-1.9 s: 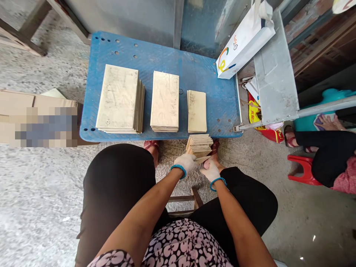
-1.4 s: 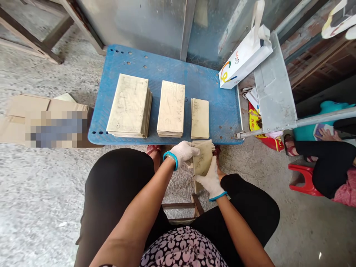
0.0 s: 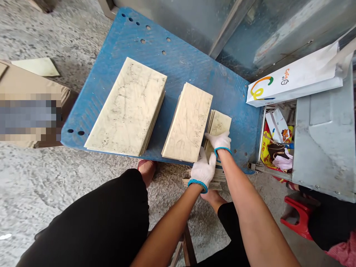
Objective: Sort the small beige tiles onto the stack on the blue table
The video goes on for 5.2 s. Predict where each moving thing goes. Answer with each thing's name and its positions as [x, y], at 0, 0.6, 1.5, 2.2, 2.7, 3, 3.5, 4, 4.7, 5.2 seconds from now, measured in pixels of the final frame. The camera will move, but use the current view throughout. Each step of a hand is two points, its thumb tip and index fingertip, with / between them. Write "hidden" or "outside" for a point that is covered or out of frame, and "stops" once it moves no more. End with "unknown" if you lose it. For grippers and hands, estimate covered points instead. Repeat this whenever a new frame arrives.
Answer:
small beige tile: hidden hidden hidden hidden hidden [208, 191] [207, 192] [206, 201] [230, 173] [230, 136]
left hand: [212, 154]/[202, 148] [212, 155]/[201, 148] [215, 164]/[201, 151] [215, 166]/[201, 150] [200, 174]/[190, 162] [204, 196]/[199, 184] [204, 197]/[200, 185] [199, 197]/[199, 193] [233, 153]/[225, 162] [210, 160]/[202, 151]
right hand: [204, 135]/[225, 134] [207, 132]/[224, 129] [207, 120]/[228, 115] [211, 120]/[232, 116] [233, 179]/[233, 175] [223, 186]/[218, 182] [219, 192]/[215, 190] [221, 204]/[216, 199] [214, 185]/[238, 170] [218, 144]/[237, 137]

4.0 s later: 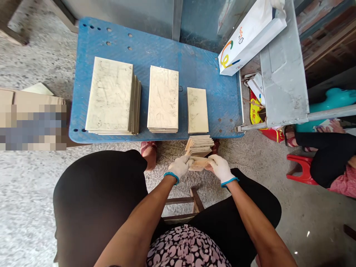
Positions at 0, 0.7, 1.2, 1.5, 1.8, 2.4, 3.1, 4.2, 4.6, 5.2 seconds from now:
small beige tile: [199, 163] [208, 132] [205, 104] [198, 106] stops
small beige tile: hidden hidden hidden hidden hidden hidden hidden [200, 154] [199, 160] [207, 141]
left hand: [191, 160]/[192, 159] [203, 114]/[201, 124] [191, 128]/[185, 124] [191, 137]/[183, 132] [192, 142]/[183, 139] [195, 145]/[187, 145] [198, 146]/[188, 145] [198, 158]/[184, 150] unknown
right hand: [210, 161]/[207, 160] [198, 145]/[216, 129] [195, 113]/[212, 104] [188, 111]/[205, 104] [186, 113]/[203, 107] [188, 114]/[202, 106] [196, 116]/[207, 110] [206, 156]/[204, 151] [209, 160]/[207, 157] [221, 142]/[215, 143]

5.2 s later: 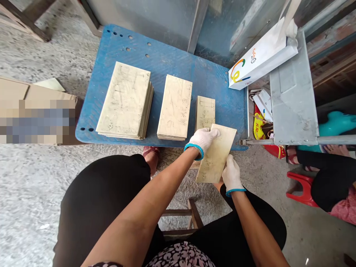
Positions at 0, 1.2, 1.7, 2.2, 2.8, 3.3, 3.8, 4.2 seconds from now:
small beige tile: [216, 154] [206, 115] [206, 116] stops
small beige tile: hidden hidden hidden hidden hidden [201, 166] [201, 169] [214, 160]
left hand: [219, 133]/[216, 139] [208, 122]/[196, 117] [202, 125]/[192, 118] [203, 128]/[195, 118] [200, 137]/[192, 126] [189, 163]/[184, 154] [191, 175]/[190, 172] [214, 162]/[212, 163]
right hand: [229, 156]/[222, 156] [215, 118]/[212, 123] [213, 118]/[210, 121] [212, 121]/[210, 120] unknown

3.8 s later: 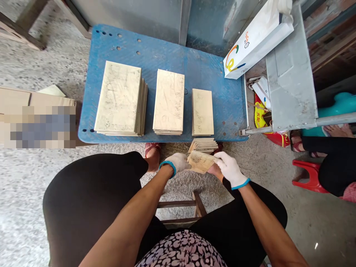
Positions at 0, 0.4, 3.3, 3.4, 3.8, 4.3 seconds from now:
small beige tile: [201, 162] [213, 152] [204, 111] stops
left hand: [190, 167]/[189, 164] [210, 152]/[209, 154] unknown
right hand: [216, 160]/[213, 159] [231, 141]/[235, 134] unknown

